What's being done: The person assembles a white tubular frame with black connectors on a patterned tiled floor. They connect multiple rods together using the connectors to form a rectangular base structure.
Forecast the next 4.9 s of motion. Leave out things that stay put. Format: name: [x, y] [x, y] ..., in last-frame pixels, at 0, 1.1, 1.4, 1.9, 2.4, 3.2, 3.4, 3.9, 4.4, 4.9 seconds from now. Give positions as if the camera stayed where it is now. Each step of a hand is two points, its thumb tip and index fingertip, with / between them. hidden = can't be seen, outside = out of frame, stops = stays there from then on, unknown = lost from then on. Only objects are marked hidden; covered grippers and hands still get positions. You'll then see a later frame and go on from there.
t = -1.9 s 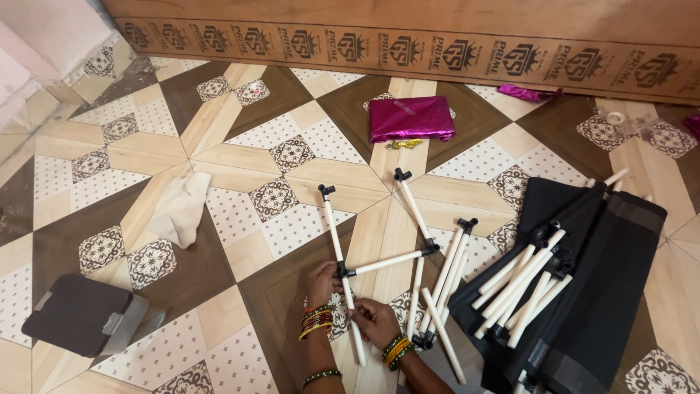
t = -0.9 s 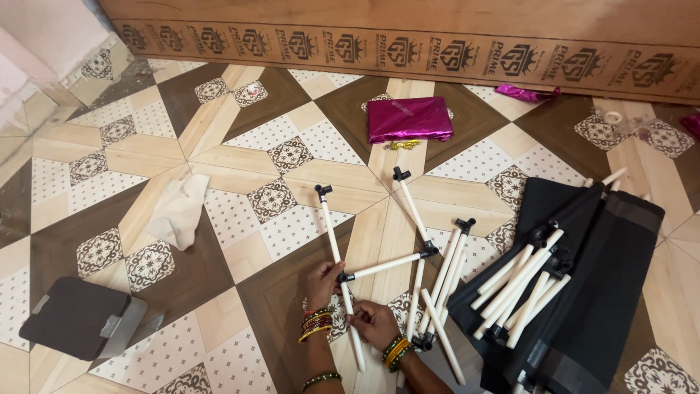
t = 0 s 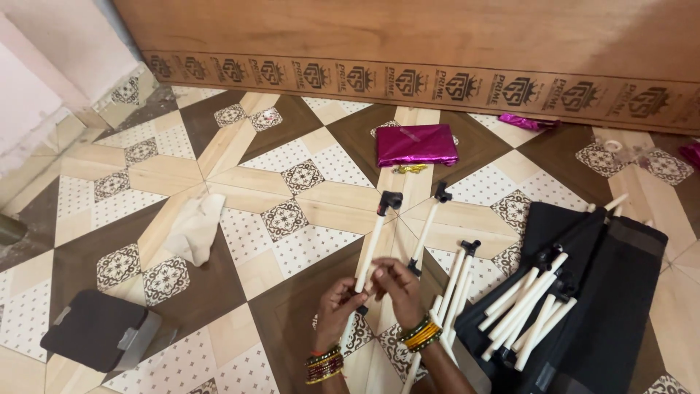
white rod with pink label and black corner connector: [373, 243] [377, 254] [377, 250] [379, 251] [383, 254] [414, 241] [402, 237] [405, 236] [402, 233] [417, 207]
white rod with black T-connector: [349, 327] [343, 337] [349, 326] hidden hidden [370, 326] stops
short plain white rod: [385, 288] [393, 296] [389, 295] hidden hidden [413, 305] [416, 299] [417, 306] [418, 300] [416, 295]
white rod with black connectors on both ends: [428, 228] [454, 241] [452, 246] [450, 236] [466, 245] [499, 277] [490, 251] [510, 267] [499, 258] [485, 239]
left hand: [364, 296]/[362, 289] [365, 303]/[365, 298] [364, 296]/[368, 294] [361, 294]/[361, 283] [361, 289]/[361, 283] [387, 286]/[395, 283] [387, 289]/[394, 288] [387, 283]/[398, 284] [390, 283]/[399, 283] [380, 282]/[389, 279]
right hand: [381, 270]/[376, 261] [396, 226]/[403, 201] [390, 225]/[409, 194] [394, 232]/[411, 197] [402, 237]/[401, 213] [434, 199]/[418, 221] [425, 192]/[410, 217] [421, 189]/[413, 213] [409, 189]/[399, 201] [419, 202]/[414, 193]

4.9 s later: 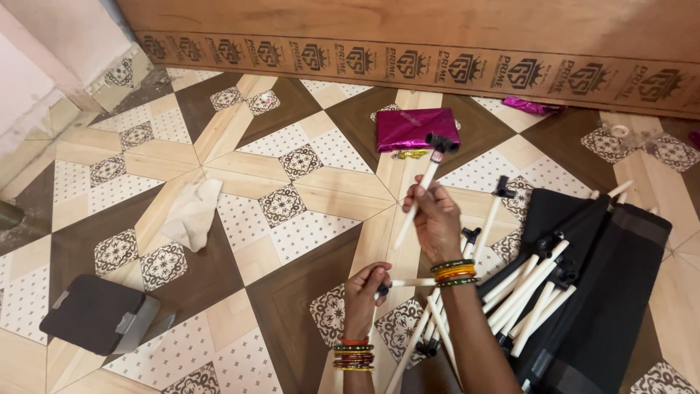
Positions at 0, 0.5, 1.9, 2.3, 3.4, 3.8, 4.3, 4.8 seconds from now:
white rod with pink label and black corner connector: [419, 194] [493, 243] [441, 244] [448, 243] [446, 242] [468, 238] [446, 245] [450, 216]
white rod with black T-connector: [374, 315] [349, 342] [352, 329] [359, 335] [356, 334] [348, 337] [348, 337] [332, 327]
short plain white rod: [417, 282] [379, 268] [386, 267] [391, 265] [389, 268] [410, 265] [423, 317] [470, 292]
white rod with black connectors on both ends: [488, 227] [403, 203] [415, 192] [425, 195] [431, 203] [456, 204] [395, 241] [402, 261]
left hand: [380, 269]/[389, 266] [319, 276]/[333, 274] [325, 278]/[337, 273] [330, 274]/[345, 272] [328, 274]/[341, 272] [322, 275]/[337, 273] [327, 274]/[340, 272] [338, 283]/[346, 273]
right hand: [421, 189]/[416, 179] [493, 239]/[503, 224] [439, 238]/[430, 237] [446, 241]/[436, 232] [448, 240]/[438, 239] [455, 241]/[454, 237] [432, 259]/[430, 260] [445, 245]/[437, 243]

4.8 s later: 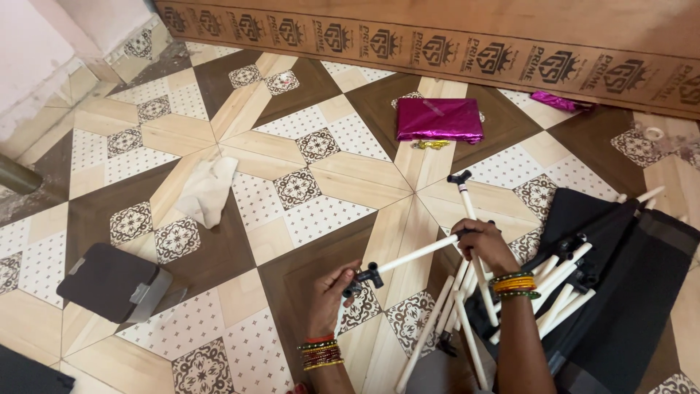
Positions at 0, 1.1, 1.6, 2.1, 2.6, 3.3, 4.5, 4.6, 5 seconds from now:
white rod with pink label and black corner connector: [469, 211] [461, 224] [462, 223] [422, 235] [405, 257] [412, 256] [425, 236] [423, 235] [390, 230]
white rod with black T-connector: [341, 315] [334, 335] [351, 318] [363, 314] [362, 316] [374, 326] [391, 308] [391, 306] [382, 301]
white rod with black connectors on both ends: [416, 254] [416, 263] [412, 263] [403, 265] stops
left hand: [350, 271]/[358, 262] [359, 278]/[369, 282] [346, 270]/[357, 271] [348, 277]/[347, 265] [348, 280]/[345, 267] [379, 281]/[374, 266] [406, 289]/[401, 261] [407, 290]/[402, 261] [396, 285]/[385, 256]
right hand: [461, 241]/[453, 238] [455, 251]/[450, 240] [456, 249]/[453, 231] [413, 261]/[421, 236] [400, 278]/[408, 252] [408, 264]/[401, 254] [419, 238]/[410, 215] [416, 238]/[407, 217] [386, 242]/[375, 235]

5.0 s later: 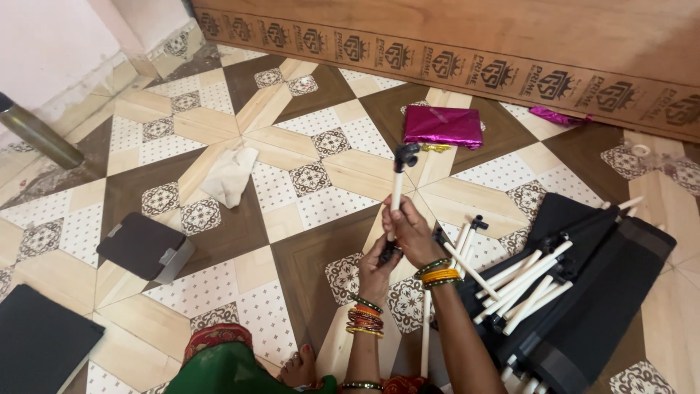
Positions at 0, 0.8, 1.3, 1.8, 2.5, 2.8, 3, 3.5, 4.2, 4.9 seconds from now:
white rod with pink label and black corner connector: [397, 195] [330, 222] [339, 236] [335, 231] stops
white rod with black T-connector: [386, 259] [357, 307] [366, 313] [354, 293] stops
short plain white rod: [471, 270] [458, 255] [453, 264] [437, 266] [433, 328] [424, 324] [410, 322] [413, 294] [405, 281] [398, 301]
white rod with black connectors on both ends: [406, 250] [406, 250] [406, 250] [397, 244] [371, 272] [366, 264] [364, 258] [373, 233] [388, 217] [408, 207]
left hand: [399, 257]/[391, 233] [353, 259]/[348, 254] [358, 271]/[345, 260] [399, 247]/[383, 239] [338, 258]/[360, 270] [336, 256]/[353, 261] [338, 252]/[351, 253] [375, 227]/[377, 219] [402, 218]/[404, 212] [416, 215]/[411, 186]
right hand: [393, 212]/[384, 207] [462, 244]/[461, 236] [447, 262]/[453, 254] [431, 262]/[425, 260] [410, 270]/[404, 262] [405, 263]/[403, 242] [407, 257]/[407, 241] [420, 247]/[416, 233] [415, 256]/[414, 233] [412, 260]/[408, 237]

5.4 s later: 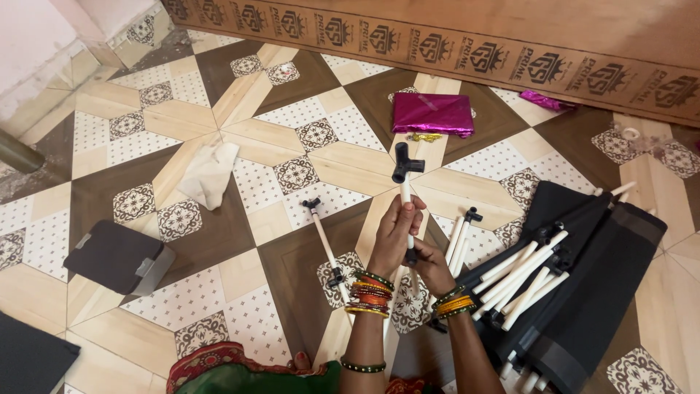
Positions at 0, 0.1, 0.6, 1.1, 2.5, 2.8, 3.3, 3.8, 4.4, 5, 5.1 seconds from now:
white rod with pink label and black corner connector: [323, 234] [323, 234] [323, 234] [323, 234] [318, 235] [323, 232] [317, 246] [325, 232] [337, 224] [326, 242] [326, 241]
white rod with black T-connector: [347, 301] [347, 301] [347, 301] [347, 301] [360, 316] [360, 316] [377, 313] [363, 317] [381, 287] [390, 313] [390, 314]
short plain white rod: [415, 280] [415, 281] [414, 283] hidden [417, 284] [418, 274] [410, 253] stops
long plain white rod: [422, 329] [422, 329] [422, 329] [422, 329] [422, 329] [422, 329] [391, 288] [390, 247] [378, 262] [376, 274] [377, 273]
left hand: [410, 203]/[422, 209] [408, 202]/[422, 211] [405, 205]/[421, 220] [412, 207]/[421, 226] [341, 265]/[329, 268] [330, 254]/[329, 269] [346, 269]/[340, 275] [345, 259]/[340, 259] [334, 219]/[328, 218] [294, 201]/[306, 207] [295, 202]/[306, 208]
right hand: [411, 261]/[400, 248] [411, 261]/[400, 248] [410, 263]/[409, 239] [420, 262]/[418, 246] [405, 248]/[412, 236] [412, 248]/[420, 238] [377, 267]/[382, 262] [369, 252]/[369, 245] [365, 264]/[371, 255] [364, 272]/[362, 277] [365, 273]/[360, 278]

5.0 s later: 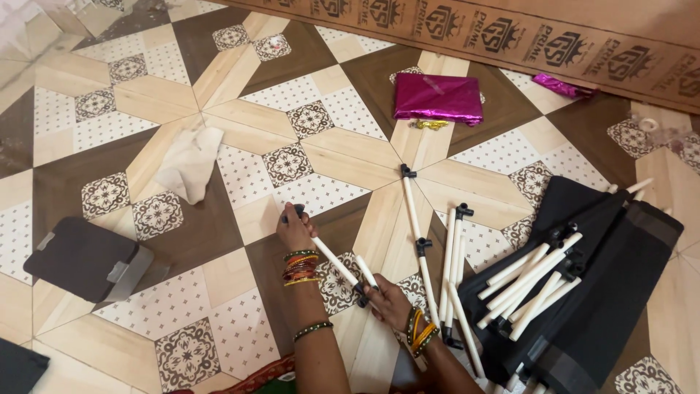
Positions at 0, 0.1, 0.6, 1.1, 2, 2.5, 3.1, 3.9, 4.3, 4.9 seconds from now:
white rod with pink label and black corner connector: [323, 248] [323, 247] [352, 217] [351, 214] [331, 212] [293, 233] [286, 241] [279, 242] stops
white rod with black T-connector: [393, 331] [393, 332] [375, 311] [348, 300] [330, 301] [326, 306] [323, 323] [308, 324] stops
short plain white rod: [429, 292] [429, 292] [429, 292] [429, 292] [429, 292] [429, 292] [430, 303] [434, 293] [437, 288] [442, 278]
white rod with black connectors on both ends: [412, 207] [412, 207] [412, 207] [412, 207] [412, 207] [412, 207] [414, 208] [411, 201] [400, 201] [395, 198]
long plain white rod: [384, 303] [384, 302] [380, 275] [393, 273] [405, 254] [372, 248] [363, 255] [359, 263] stops
left hand: [287, 203]/[300, 210] [287, 204]/[301, 211] [343, 248]/[354, 251] [353, 253]/[355, 257] [341, 255]/[340, 250] [320, 267]/[307, 265] [395, 241]/[390, 227] [391, 254]/[404, 234] [392, 252]/[403, 233] [397, 245]/[399, 230]
right hand: [365, 287]/[363, 291] [366, 287]/[361, 292] [368, 262]/[365, 266] [374, 265]/[370, 247] [374, 266]/[359, 254] [351, 265]/[341, 253] [418, 253]/[424, 234] [415, 243]/[422, 228] [414, 242]/[417, 228] [413, 236]/[415, 221]

